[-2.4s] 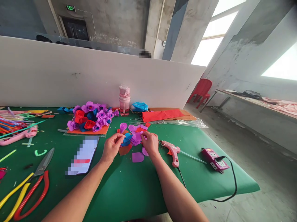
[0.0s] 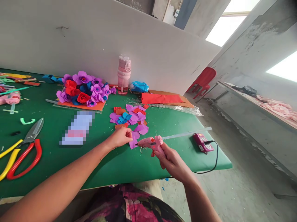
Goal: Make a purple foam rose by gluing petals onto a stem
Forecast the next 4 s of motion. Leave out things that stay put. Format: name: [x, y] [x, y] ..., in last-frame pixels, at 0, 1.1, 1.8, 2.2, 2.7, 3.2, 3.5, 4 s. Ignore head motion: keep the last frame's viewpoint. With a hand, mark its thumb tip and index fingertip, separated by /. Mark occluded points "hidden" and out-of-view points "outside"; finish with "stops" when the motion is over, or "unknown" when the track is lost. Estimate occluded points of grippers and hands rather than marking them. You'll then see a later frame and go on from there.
pink hot glue gun with black cord: [153, 143] [148, 144] [147, 144] [147, 144] [148, 143] [149, 143] [151, 143] [148, 144]
right hand: [156, 152]/[152, 143] [150, 152]/[146, 142] [149, 152]/[145, 143] [150, 152]/[146, 145] [150, 151]/[147, 145] [153, 151]/[148, 147] [154, 151]/[148, 145] [151, 153]/[147, 148]

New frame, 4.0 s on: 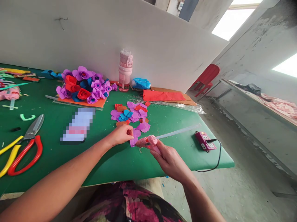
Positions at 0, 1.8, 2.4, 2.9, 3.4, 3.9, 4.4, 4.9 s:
pink hot glue gun with black cord: [149, 142] hidden [172, 129] [169, 125] [171, 127] stops
purple foam rose on a thin stem: [136, 135] [136, 135] [135, 132] [131, 126] [123, 122] [124, 122] [127, 104] [128, 106]
left hand: [133, 138]/[131, 138] [133, 138]/[131, 139] [135, 131]/[131, 129] [129, 122]/[125, 122] [122, 119]/[119, 118] [127, 118]/[122, 119] [127, 111]/[123, 114] [129, 116]/[127, 117]

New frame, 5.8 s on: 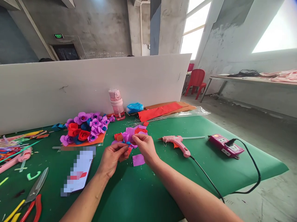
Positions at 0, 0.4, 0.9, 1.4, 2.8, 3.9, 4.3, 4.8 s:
left hand: [129, 146]/[128, 147] [130, 147]/[129, 147] [129, 147]/[128, 147] [129, 147]/[128, 147] [128, 146]/[127, 147] [124, 143]/[124, 141] [122, 143]/[123, 143] [122, 143]/[123, 143]
right hand: [133, 137]/[132, 142] [132, 137]/[131, 144] [130, 137]/[129, 143] [130, 138]/[128, 141] [127, 141]/[125, 140] [126, 141]/[129, 136] [122, 146]/[123, 142] [122, 146]/[125, 142]

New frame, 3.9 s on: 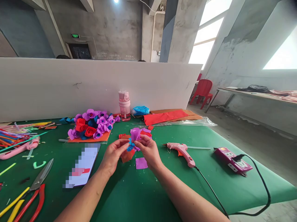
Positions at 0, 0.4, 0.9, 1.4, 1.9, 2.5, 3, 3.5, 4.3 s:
purple foam rose on a thin stem: [135, 134] [130, 139] [130, 139] [130, 139] [129, 139] [128, 140] [122, 138] [130, 139] [131, 141]
left hand: [131, 144]/[131, 142] [129, 143]/[129, 143] [129, 143]/[129, 143] [130, 144]/[129, 144] [131, 144]/[129, 143] [131, 146]/[131, 140] [128, 142]/[129, 138] [132, 146]/[132, 145] [133, 148]/[133, 147]
right hand: [133, 142]/[135, 137] [129, 146]/[130, 142] [130, 146]/[131, 142] [130, 146]/[133, 144] [129, 147]/[132, 145] [129, 147]/[132, 144] [131, 143]/[132, 142] [182, 147]/[185, 150] [182, 149]/[173, 152]

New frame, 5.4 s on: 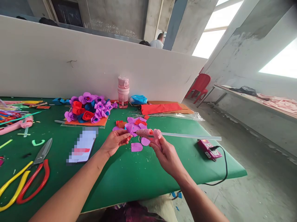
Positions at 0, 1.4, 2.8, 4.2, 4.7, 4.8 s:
pink hot glue gun with black cord: [151, 135] [149, 135] [171, 135] stops
purple foam rose on a thin stem: [130, 128] [130, 129] [130, 128] [121, 119] [124, 122] [124, 123]
left hand: [131, 135]/[131, 134] [132, 134]/[132, 134] [131, 134]/[131, 134] [124, 128]/[121, 126] [128, 130]/[126, 130] [128, 130]/[126, 131]
right hand: [152, 144]/[150, 137] [150, 144]/[148, 137] [170, 138]/[171, 140] [135, 128]/[133, 130] [133, 130]/[128, 126] [132, 131]/[128, 126]

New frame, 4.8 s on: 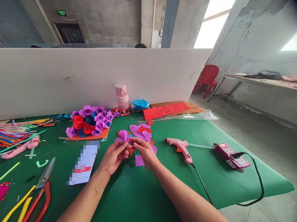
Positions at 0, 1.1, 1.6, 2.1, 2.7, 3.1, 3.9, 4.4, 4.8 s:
left hand: [128, 144]/[126, 145] [128, 146]/[127, 145] [129, 145]/[127, 145] [129, 146]/[128, 146] [132, 148]/[132, 149] [131, 148]/[131, 149] stops
right hand: [133, 144]/[128, 139] [134, 145]/[127, 142] [134, 146]/[128, 143] [138, 138]/[138, 143] [128, 147]/[129, 146] [139, 137]/[133, 141] [133, 142]/[134, 145] [133, 143]/[133, 145] [137, 138]/[137, 146]

